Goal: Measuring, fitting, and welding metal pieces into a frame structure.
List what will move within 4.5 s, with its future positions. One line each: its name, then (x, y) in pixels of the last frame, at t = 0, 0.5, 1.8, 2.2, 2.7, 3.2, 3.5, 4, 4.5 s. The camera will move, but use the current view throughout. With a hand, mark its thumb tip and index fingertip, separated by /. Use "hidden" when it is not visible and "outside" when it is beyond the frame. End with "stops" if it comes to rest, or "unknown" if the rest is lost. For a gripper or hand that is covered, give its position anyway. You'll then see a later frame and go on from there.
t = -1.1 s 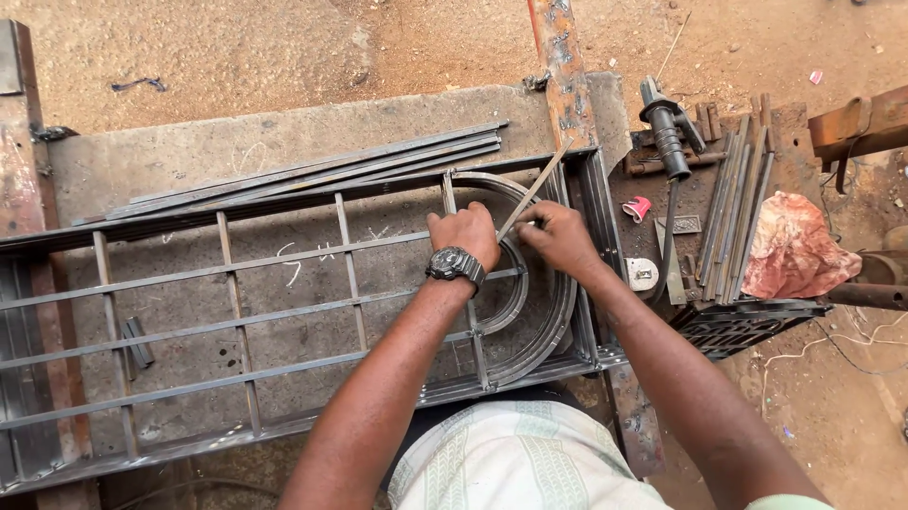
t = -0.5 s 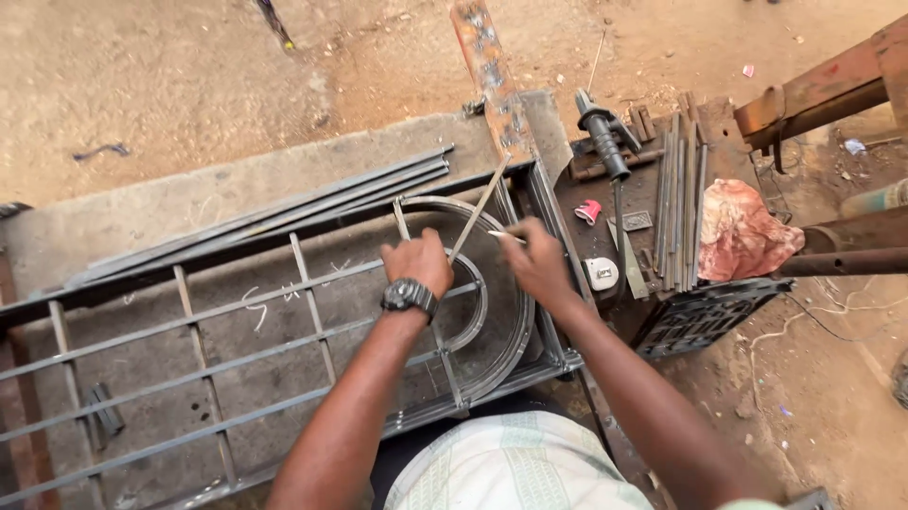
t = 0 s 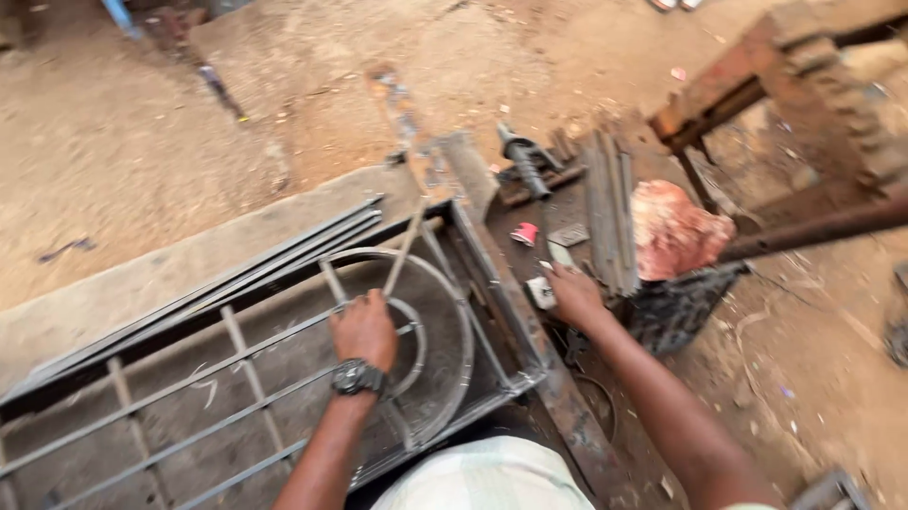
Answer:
thin flat metal strip: (404, 249) (423, 271) (652, 223) stops
white tape measure: (541, 292) (550, 297) (546, 369) (483, 357) (349, 428) (324, 434) (307, 427) (309, 418) (319, 421)
small white chalk piece: (546, 265) (534, 278) (535, 339) hidden hidden hidden hidden hidden hidden
left hand: (377, 312)/(378, 304) (401, 332)/(387, 329) (527, 366)/(508, 356) (337, 386)/(341, 374) (330, 433)/(324, 415) (347, 326)/(337, 336) (353, 319)/(346, 323) (360, 316)/(351, 320) (360, 318)/(355, 320)
right hand: (553, 304)/(544, 270) (547, 308)/(536, 289) (531, 379)/(530, 348) (485, 360)/(470, 345) (351, 402)/(362, 385) (323, 423)/(335, 408) (311, 416)/(326, 400) (313, 408)/(329, 394) (322, 409)/(332, 397)

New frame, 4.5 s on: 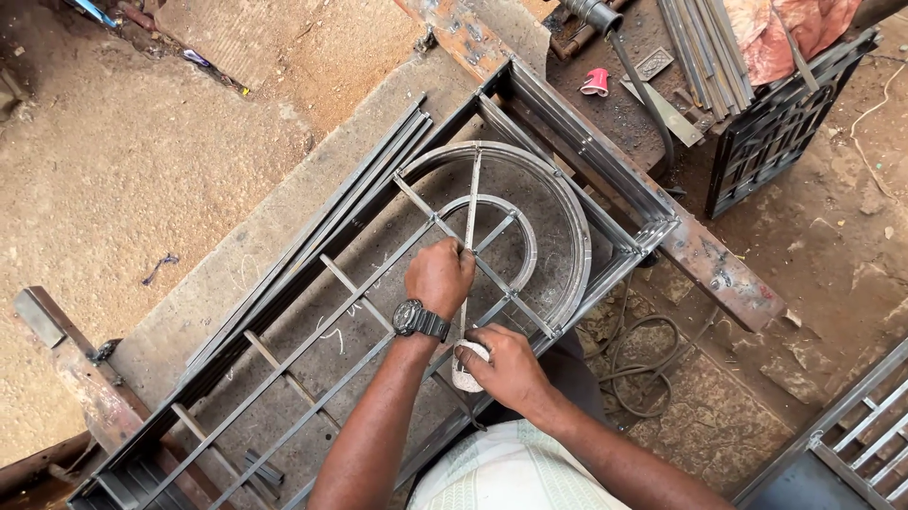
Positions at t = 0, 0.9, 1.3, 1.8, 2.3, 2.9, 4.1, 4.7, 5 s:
white tape measure: (468, 366) (469, 365) (664, 317) (708, 238) (702, 243) (698, 240) (701, 257) (715, 185) (661, 120)
left hand: (466, 254)/(461, 258) (468, 268)/(461, 265) (433, 340)/(424, 330) (425, 343)/(419, 335) (427, 343)/(420, 336) (429, 344)/(421, 337) (428, 341)/(421, 332) (482, 381)/(472, 373) (518, 418)/(501, 412)
right hand: (461, 352)/(465, 338) (464, 351)/(464, 337) (655, 324)/(646, 319) (727, 239)/(696, 220) (712, 252)/(689, 226) (707, 235)/(688, 225) (703, 268)/(687, 243) (717, 171)/(727, 152) (660, 108)/(660, 92)

